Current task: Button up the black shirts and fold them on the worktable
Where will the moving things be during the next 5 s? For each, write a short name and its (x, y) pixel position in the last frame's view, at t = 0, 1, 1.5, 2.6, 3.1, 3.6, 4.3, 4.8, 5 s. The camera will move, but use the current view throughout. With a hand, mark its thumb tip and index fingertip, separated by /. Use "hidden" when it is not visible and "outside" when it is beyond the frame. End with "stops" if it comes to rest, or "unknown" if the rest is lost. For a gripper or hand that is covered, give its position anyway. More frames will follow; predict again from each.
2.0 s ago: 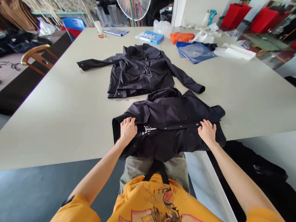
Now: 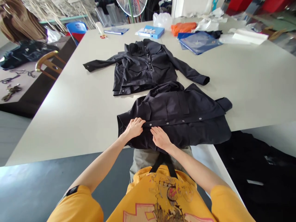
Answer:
black button-up shirt: (172, 119) (173, 119) (173, 120) (177, 122) (179, 120) (180, 120) (183, 116) stops
left hand: (141, 127)/(145, 123) (150, 131)/(151, 130) (147, 138)/(151, 130) (150, 139)/(152, 130) (150, 137)/(153, 130) (151, 135)/(153, 127) (154, 129)/(156, 121) (156, 122)/(155, 121) (155, 121)/(155, 121)
right hand: (154, 136)/(150, 130) (154, 134)/(151, 127) (150, 138)/(151, 129) (154, 137)/(149, 130) (155, 137)/(149, 130) (155, 134)/(149, 128) (159, 126)/(154, 120) stops

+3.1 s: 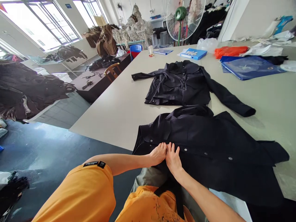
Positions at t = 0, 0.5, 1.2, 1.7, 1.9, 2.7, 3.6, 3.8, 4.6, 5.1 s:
black button-up shirt: (201, 147) (202, 147) (207, 143) (205, 143) (206, 143) (201, 142) (198, 142) stops
left hand: (165, 152)/(169, 145) (166, 150)/(170, 143) (170, 145)/(175, 137) (174, 138)/(174, 138) (174, 138)/(173, 137) (158, 133)/(159, 130) (155, 139)/(158, 135) (153, 136)/(156, 134) (151, 134)/(153, 132) (155, 139)/(157, 135)
right hand: (169, 153)/(166, 144) (170, 151)/(166, 142) (176, 144)/(173, 136) (177, 144)/(175, 136) (178, 144)/(175, 136) (176, 144)/(172, 138) (162, 133)/(160, 132) (163, 131)/(162, 132) (159, 139)/(157, 134) (159, 141)/(156, 136)

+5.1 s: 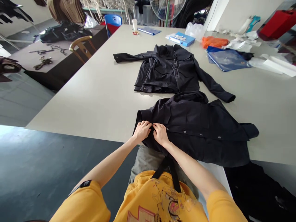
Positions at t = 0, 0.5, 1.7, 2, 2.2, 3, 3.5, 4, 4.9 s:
black button-up shirt: (192, 128) (192, 128) (195, 132) (196, 131) (195, 131) (196, 132) stops
left hand: (151, 129)/(152, 125) (152, 128)/(152, 128) (148, 138)/(151, 130) (148, 138)/(151, 131) (148, 138)/(152, 132) (147, 136)/(151, 130) (147, 134)/(150, 132) (147, 138)/(150, 129) (150, 137)/(150, 133)
right hand: (155, 130)/(152, 125) (156, 131)/(152, 125) (151, 138)/(149, 129) (150, 138)/(148, 129) (150, 136)/(148, 129) (150, 136)/(150, 128) (150, 135)/(148, 128) (154, 133)/(151, 127) (160, 130)/(155, 128)

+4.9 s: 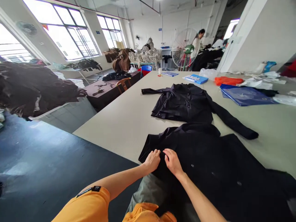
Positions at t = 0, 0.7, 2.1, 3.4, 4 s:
black button-up shirt: (208, 168) (170, 147) (167, 141) hidden (157, 163)
left hand: (157, 160)/(159, 156) (138, 137)/(137, 132) (163, 125)/(162, 127) unknown
right hand: (167, 155)/(163, 151) (207, 170)/(207, 161) (220, 167)/(217, 162) (223, 207)/(219, 207) (201, 173)/(203, 173)

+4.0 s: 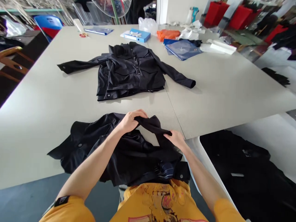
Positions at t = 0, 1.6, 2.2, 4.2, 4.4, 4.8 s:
black button-up shirt: (125, 151) (120, 154) (137, 159) (254, 82) (209, 77) (202, 78)
black button-up shirt: (134, 69) (134, 69) (134, 69) (134, 69) (132, 67) (129, 73)
left hand: (139, 121)/(146, 120) (160, 138)/(163, 136) (86, 146)/(89, 150) (213, 15)/(203, 16) (171, 79)/(170, 74) (143, 91)/(145, 91)
right hand: (167, 132)/(168, 131) (162, 138)/(163, 144) (190, 125)/(190, 125) outside (210, 80)/(214, 76) (199, 108)/(201, 104)

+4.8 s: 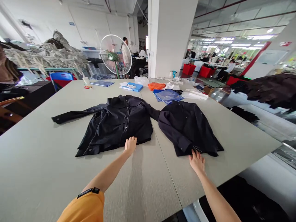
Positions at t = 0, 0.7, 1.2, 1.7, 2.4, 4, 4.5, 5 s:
black button-up shirt: (123, 123) (123, 152) (124, 152) (121, 164) (123, 167) (128, 191) (129, 191) (131, 191)
left hand: (134, 143)/(136, 142) (133, 181)/(140, 173) (72, 187)/(78, 182) outside outside (96, 162)/(97, 156) (60, 203)/(63, 201) (53, 188)/(48, 194)
right hand: (191, 156)/(192, 151) (179, 166)/(175, 162) (139, 197)/(137, 192) (147, 196)/(146, 196) (142, 221)/outside outside outside outside

